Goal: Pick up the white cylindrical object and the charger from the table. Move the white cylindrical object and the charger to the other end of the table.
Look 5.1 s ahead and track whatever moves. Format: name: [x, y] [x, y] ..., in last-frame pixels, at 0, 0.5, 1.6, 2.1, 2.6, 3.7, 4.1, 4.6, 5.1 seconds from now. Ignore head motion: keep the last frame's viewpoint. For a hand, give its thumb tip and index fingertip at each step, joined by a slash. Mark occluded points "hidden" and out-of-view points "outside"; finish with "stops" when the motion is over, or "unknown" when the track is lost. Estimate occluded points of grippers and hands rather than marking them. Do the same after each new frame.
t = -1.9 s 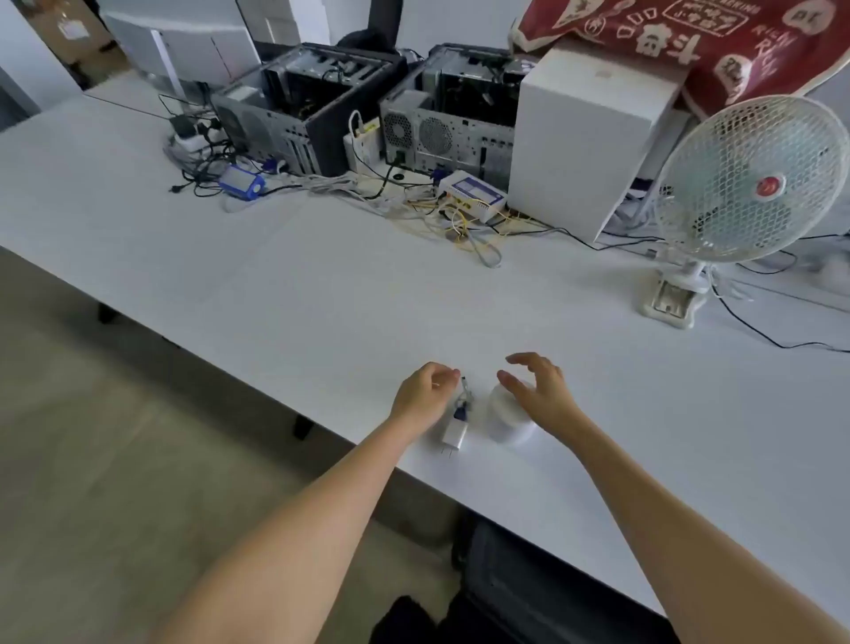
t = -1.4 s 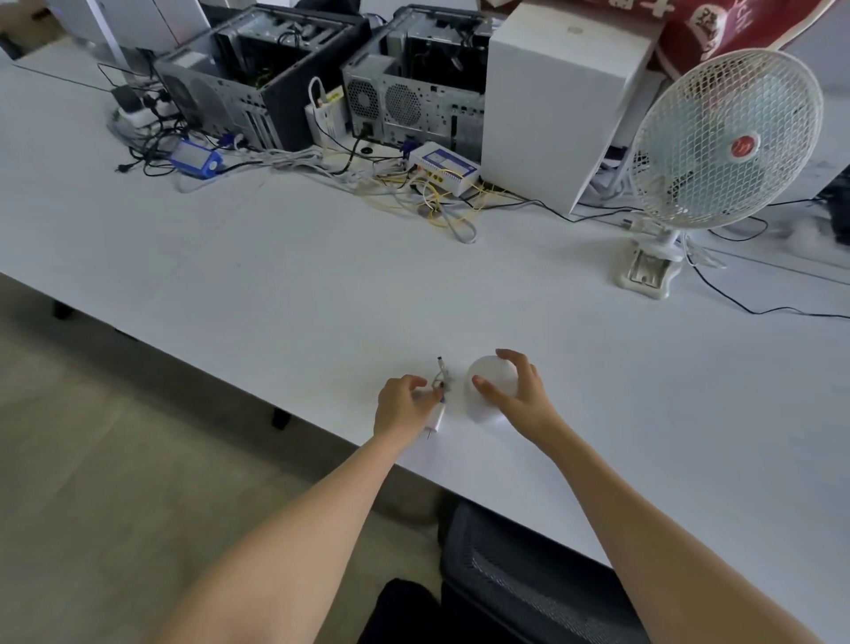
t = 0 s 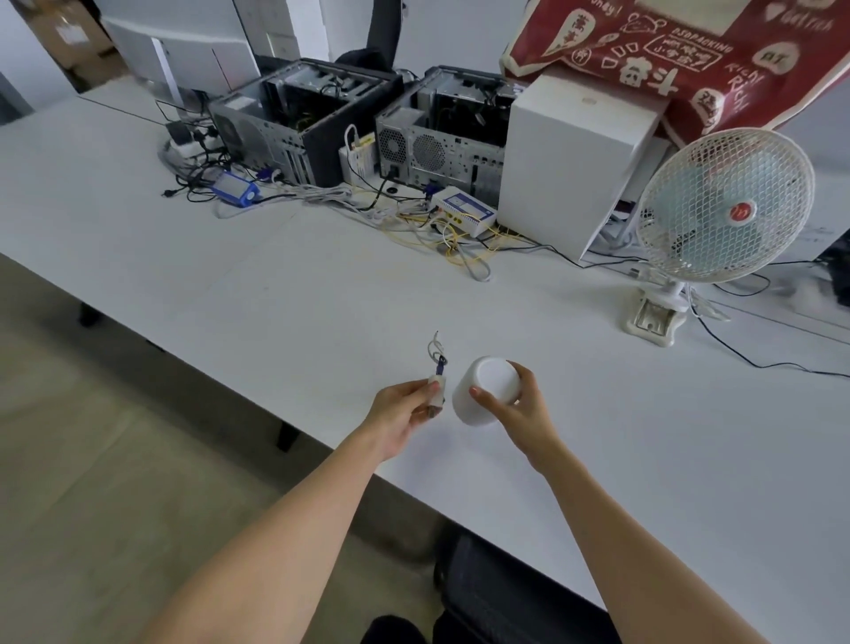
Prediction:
white cylindrical device: [486, 389] [411, 352] [135, 289] [40, 247] outside outside outside outside outside
white charger with cable: [437, 385] [359, 357] [67, 284] outside outside outside outside outside outside
left hand: [437, 388]/[443, 388] [360, 353]/[369, 354] [86, 282]/[115, 284] [1, 250]/[27, 252] outside outside outside outside outside
right hand: [473, 388]/[501, 362] [398, 350]/[426, 319] [112, 284]/[163, 258] [18, 243]/[66, 221] outside/[10, 166] outside outside outside outside

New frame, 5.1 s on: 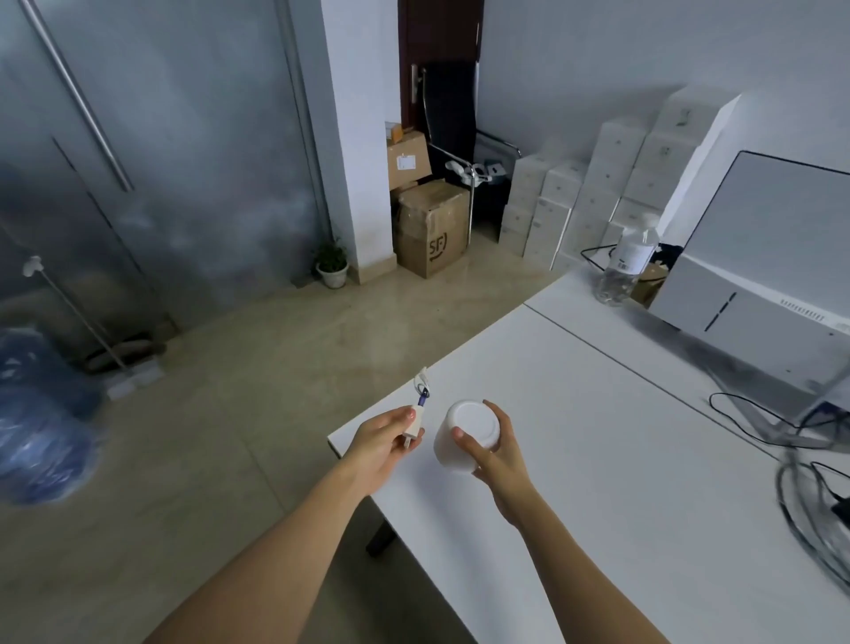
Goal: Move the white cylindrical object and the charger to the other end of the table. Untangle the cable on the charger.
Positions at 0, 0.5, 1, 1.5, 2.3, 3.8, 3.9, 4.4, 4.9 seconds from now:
white cylindrical device: [467, 434] [452, 432] [453, 455] [449, 458] [448, 466] stops
white charger with cable: [416, 414] [415, 415] [414, 431] [413, 432] [434, 402] [443, 402] stops
left hand: [413, 414]/[420, 412] [414, 412]/[420, 411] [413, 429]/[417, 430] [413, 430]/[417, 431] [430, 399]/[438, 396] [462, 361]/[469, 372] [464, 362]/[470, 372] [463, 356]/[473, 369] [468, 364]/[474, 383]
right hand: [450, 432]/[475, 402] [434, 426]/[467, 409] [436, 446]/[473, 431] [431, 451]/[469, 434] [461, 383]/[457, 380] [465, 378]/[457, 369] [466, 379]/[456, 377] [472, 386]/[463, 387] [491, 371]/[481, 371]

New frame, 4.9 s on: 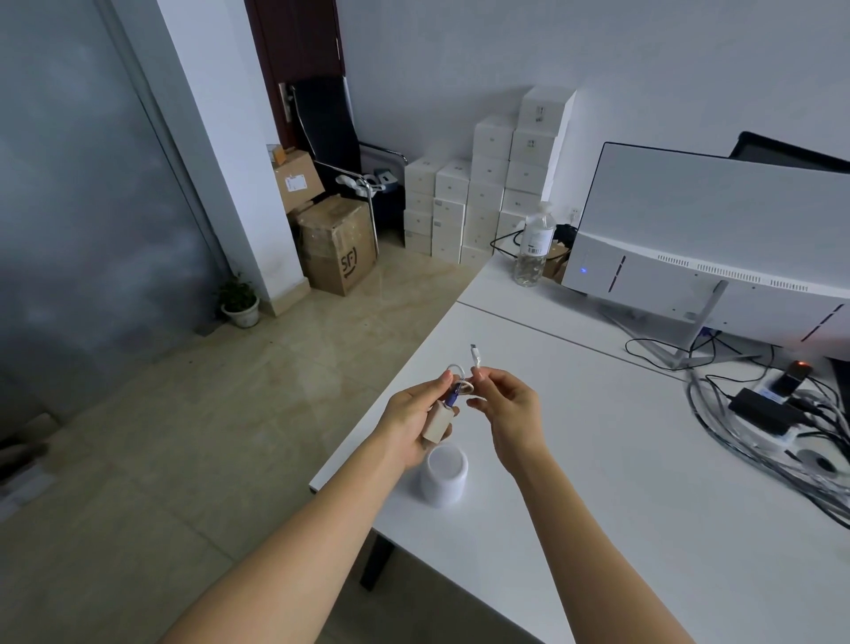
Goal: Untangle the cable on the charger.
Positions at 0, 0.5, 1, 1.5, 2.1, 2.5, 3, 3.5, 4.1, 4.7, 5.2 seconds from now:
white charger with cable: [441, 417] [440, 418] [446, 407] [448, 404] [451, 397] [455, 407] [452, 407] [451, 395] [445, 393] [432, 387] [414, 379]
left hand: [454, 372]/[462, 388] [459, 377]/[468, 387] [459, 358]/[471, 372] [464, 356]/[475, 369] [468, 354]/[478, 364] [478, 380]/[484, 366] [478, 384]/[469, 362] [474, 404]/[478, 373] [466, 395]/[476, 379] [453, 390]/[448, 366] [428, 382]/[425, 369]
right hand: [476, 373]/[467, 375] [481, 380]/[472, 375] [479, 380]/[468, 377] [483, 379]/[473, 374] [476, 362]/[474, 364] [482, 369]/[480, 344] [486, 362]/[482, 356] [494, 366]/[491, 357] [497, 359]/[486, 359] [516, 355]/[507, 361] [541, 359]/[530, 358]

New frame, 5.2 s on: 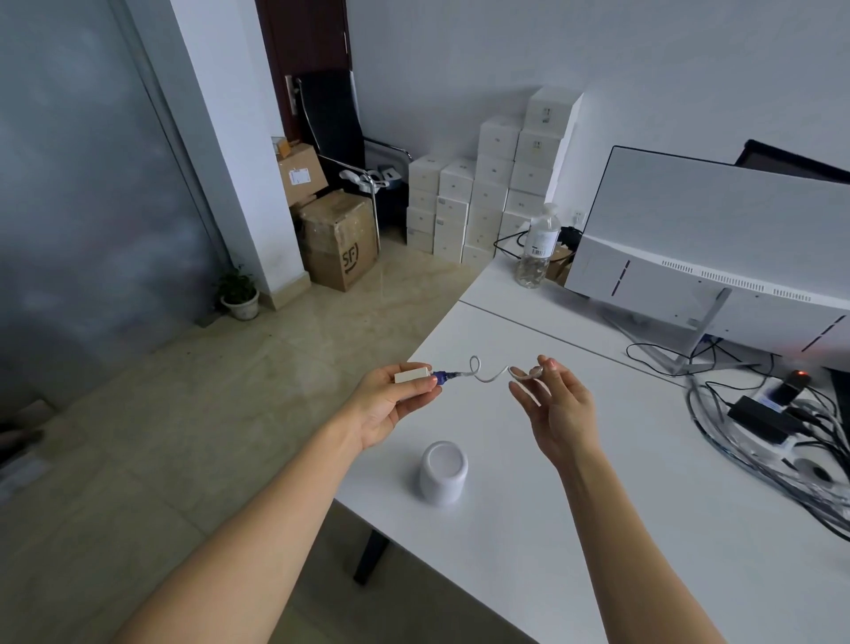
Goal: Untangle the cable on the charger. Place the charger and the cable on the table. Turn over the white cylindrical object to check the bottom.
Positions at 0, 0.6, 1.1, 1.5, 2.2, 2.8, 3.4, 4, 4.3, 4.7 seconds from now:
white cylindrical device: [444, 471] [444, 471] [444, 471] [444, 471] [444, 471] [444, 471] [444, 471] [447, 461] [451, 453] [455, 435]
white charger with cable: [420, 377] [404, 379] [394, 405] [389, 442] [386, 453] [392, 449] [414, 480] stops
left hand: [433, 380]/[430, 367] [417, 380]/[414, 371] [404, 404]/[401, 397] [396, 447]/[390, 438] [392, 469]/[379, 463] [394, 470]/[382, 466] [402, 437]/[408, 453] [425, 431]/[433, 443] [432, 427]/[439, 428] [441, 414]/[442, 411]
right hand: [546, 361]/[536, 359] [549, 359]/[538, 349] [505, 414]/[493, 410] [489, 465]/[482, 469] [474, 500]/[469, 501] [458, 506]/[454, 512] [470, 493]/[462, 502] [471, 454]/[457, 468] [479, 440]/[463, 449] [475, 425]/[476, 428]

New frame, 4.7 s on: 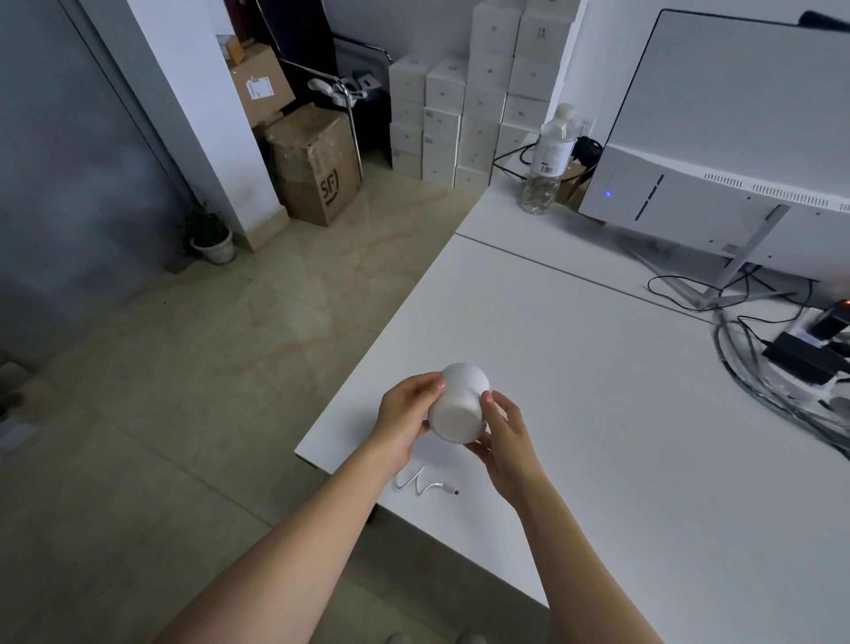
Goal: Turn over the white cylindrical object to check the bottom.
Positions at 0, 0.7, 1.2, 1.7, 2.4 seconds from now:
left hand: [442, 380]/[444, 375] [463, 385]/[454, 363] [450, 372]/[458, 366] [439, 393]/[438, 383] [435, 404]/[438, 393]
right hand: [484, 392]/[484, 391] [496, 377]/[475, 369] [485, 391]/[487, 371] [469, 414]/[474, 387] [468, 419]/[469, 399]

